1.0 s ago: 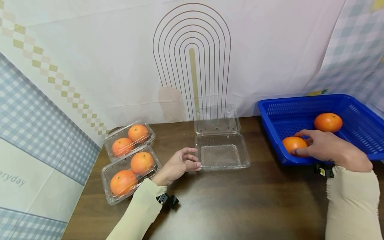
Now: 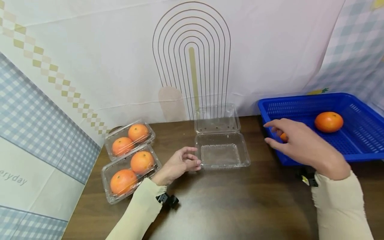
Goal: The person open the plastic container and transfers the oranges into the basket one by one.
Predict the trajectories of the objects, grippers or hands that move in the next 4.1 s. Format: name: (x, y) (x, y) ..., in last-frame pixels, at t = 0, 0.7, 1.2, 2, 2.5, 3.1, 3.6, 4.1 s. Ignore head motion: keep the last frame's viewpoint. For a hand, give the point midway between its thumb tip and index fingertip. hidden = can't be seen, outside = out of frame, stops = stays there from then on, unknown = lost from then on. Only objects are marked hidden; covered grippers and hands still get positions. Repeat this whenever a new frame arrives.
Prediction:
empty clear plastic clamshell container: (221, 143) (220, 143) (213, 141) (189, 130) (180, 128) stops
clear plastic clamshell container with oranges: (131, 174) (131, 174) (133, 172) (137, 175) (158, 186) (191, 189) (202, 183) (211, 181)
orange: (142, 162) (142, 162) (143, 163) (148, 166) (168, 178) (202, 181) (212, 175) (222, 175)
left hand: (200, 157) (178, 152) (149, 171) (142, 180) (160, 194) (194, 196) (196, 176) (129, 142)
right hand: (265, 135) (240, 159) (232, 159) (206, 146) (195, 141) (199, 150) (207, 188) (220, 188)

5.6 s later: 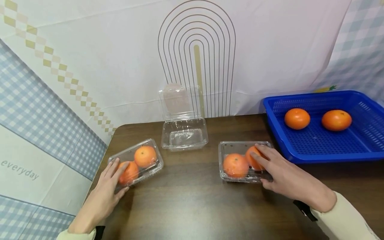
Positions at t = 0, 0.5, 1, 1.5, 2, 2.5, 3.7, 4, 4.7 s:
empty clear plastic clamshell container: (184, 127) (184, 127) (184, 127) (184, 127) (184, 127) (184, 128) (142, 133) (135, 134) (137, 132)
clear plastic clamshell container with oranges: (136, 164) (164, 185) (184, 182) (185, 180) (185, 180) (185, 180) (186, 179) (181, 182) (155, 185)
left hand: (131, 176) (154, 199) (174, 193) (164, 158) (162, 139) (164, 140) (123, 148) (118, 147) (109, 139)
right hand: (255, 165) (254, 163) (248, 166) (224, 178) (201, 192) (202, 192) (204, 191) (199, 194) (168, 197)

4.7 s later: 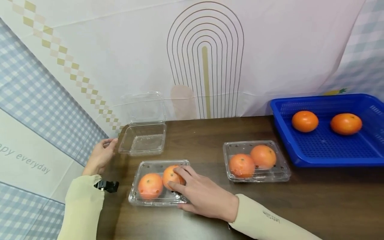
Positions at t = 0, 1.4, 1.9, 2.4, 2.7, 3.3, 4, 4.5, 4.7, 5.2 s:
clear plastic clamshell container with oranges: (256, 161) (240, 158) (233, 154) (231, 154) (233, 155) (235, 155) (237, 152) stops
orange: (263, 157) (250, 153) (243, 150) (240, 150) (243, 151) (245, 151) stops
left hand: (117, 137) (229, 161) (219, 158) (216, 159) (216, 160) (216, 160) (216, 167) stops
right hand: (174, 196) (251, 164) (248, 160) (247, 160) (249, 160) (253, 158) (255, 125) (249, 144) (248, 151) (246, 158)

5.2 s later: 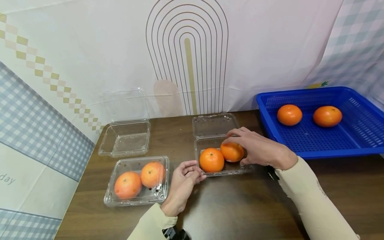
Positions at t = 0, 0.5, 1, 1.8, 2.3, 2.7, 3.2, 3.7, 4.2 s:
orange: (232, 150) (232, 150) (232, 150) (234, 150) (235, 149) (235, 148) (237, 147) (238, 146) (239, 144)
right hand: (233, 155) (232, 154) (230, 154) (231, 152) (232, 152) (233, 151) (234, 149) (235, 148) (237, 147)

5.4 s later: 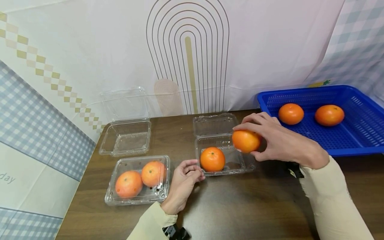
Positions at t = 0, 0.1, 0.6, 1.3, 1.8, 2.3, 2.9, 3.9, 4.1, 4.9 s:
orange: (247, 140) (247, 139) (250, 137) (256, 135) (259, 134) (263, 132) (269, 130) (279, 126) (282, 125) (291, 125)
right hand: (243, 143) (244, 142) (247, 140) (252, 139) (256, 137) (261, 135) (266, 133) (277, 129) (281, 128) (288, 127)

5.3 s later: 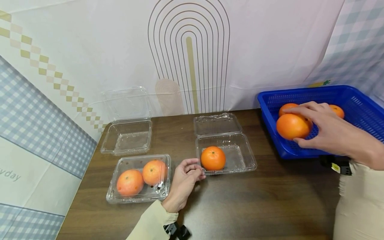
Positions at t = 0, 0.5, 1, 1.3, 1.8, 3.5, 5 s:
orange: (294, 126) (298, 130) (299, 135) (301, 135) (300, 136) (291, 131) (291, 131)
right hand: (290, 128) (295, 130) (298, 134) (299, 134) (298, 134) (280, 133) (248, 138)

